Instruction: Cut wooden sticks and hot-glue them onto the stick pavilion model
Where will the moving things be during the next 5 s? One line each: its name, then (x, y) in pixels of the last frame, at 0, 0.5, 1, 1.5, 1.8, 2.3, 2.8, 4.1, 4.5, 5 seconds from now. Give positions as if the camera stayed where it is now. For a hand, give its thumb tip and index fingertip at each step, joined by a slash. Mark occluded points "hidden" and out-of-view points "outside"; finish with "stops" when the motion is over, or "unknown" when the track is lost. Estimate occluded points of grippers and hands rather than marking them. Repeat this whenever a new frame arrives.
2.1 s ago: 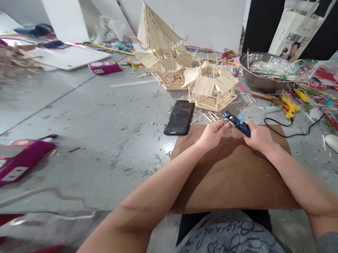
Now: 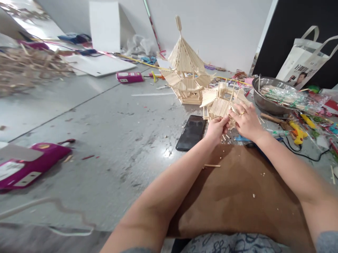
blue-handled cutters: (251, 143) (251, 143) (251, 143) (251, 143) (251, 143) (251, 143) (262, 141) (266, 136) (261, 138) (261, 139)
short wooden stick: (229, 116) (229, 116) (229, 117) (228, 117) (229, 117) (233, 121) (241, 129) (246, 133) (248, 136) (245, 137)
left hand: (230, 115)/(227, 122) (231, 118)/(227, 123) (231, 117)/(226, 124) (232, 118)/(227, 123) (231, 116)/(226, 123) (236, 126)/(233, 131) (240, 135)/(239, 137) (243, 136)/(243, 139) stops
right hand: (236, 121)/(228, 112) (237, 121)/(227, 110) (236, 121)/(228, 112) (236, 121)/(228, 112) (236, 121)/(228, 112) (265, 136)/(267, 139) (264, 150)/(263, 146) (264, 147)/(262, 135) (260, 149)/(259, 138) (260, 150)/(258, 139)

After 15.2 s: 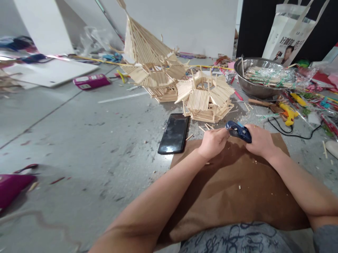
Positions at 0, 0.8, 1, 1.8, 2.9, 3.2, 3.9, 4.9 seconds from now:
blue-handled cutters: (241, 132) (249, 127) (248, 127) stops
short wooden stick: (228, 129) (225, 120) (214, 113) (210, 106) (210, 106) (209, 108) (210, 110) (212, 110)
yellow hot glue gun: (289, 113) (289, 113) (289, 113) (289, 113) (289, 113) (289, 113) (291, 112) (254, 80)
left hand: (226, 134)/(227, 139) (228, 124)/(226, 124) (218, 115)/(217, 123) (212, 109)/(210, 115) (212, 108)/(210, 113) (213, 111)/(210, 116) (213, 114)/(215, 120) (213, 114)/(216, 120)
right hand: (247, 140)/(244, 131) (246, 131)/(252, 119) (249, 128)/(250, 123) (249, 129)/(248, 126) (248, 130)/(248, 127) (259, 120)/(258, 120) (293, 119)/(294, 120) (250, 96)/(250, 90)

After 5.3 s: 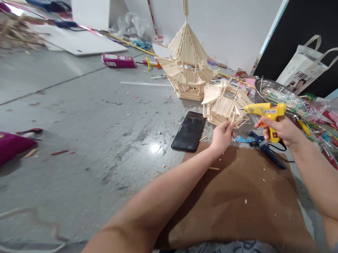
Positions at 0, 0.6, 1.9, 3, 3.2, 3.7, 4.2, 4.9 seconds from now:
yellow hot glue gun: (269, 113) (267, 114) (263, 116) (256, 112) (256, 112) (261, 111) (275, 121) (264, 114)
left hand: (234, 123)/(235, 128) (233, 123)/(235, 128) (231, 121)/(233, 126) (229, 121)/(231, 126) (229, 121)/(231, 127) (232, 121)/(232, 127) (235, 118)/(232, 125) (232, 116)/(231, 122)
right hand: (261, 118)/(261, 121) (258, 119)/(261, 127) (253, 123)/(259, 128) (244, 120)/(254, 127) (244, 120)/(255, 126) (249, 119)/(259, 124) (264, 125)/(268, 131) (253, 120)/(257, 124)

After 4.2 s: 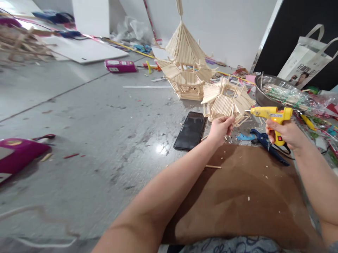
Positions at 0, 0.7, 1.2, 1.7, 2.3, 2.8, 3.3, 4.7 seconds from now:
yellow hot glue gun: (274, 117) (263, 111) (257, 110) stops
right hand: (264, 122)/(268, 127) (252, 116)/(257, 121) (245, 116)/(251, 120) stops

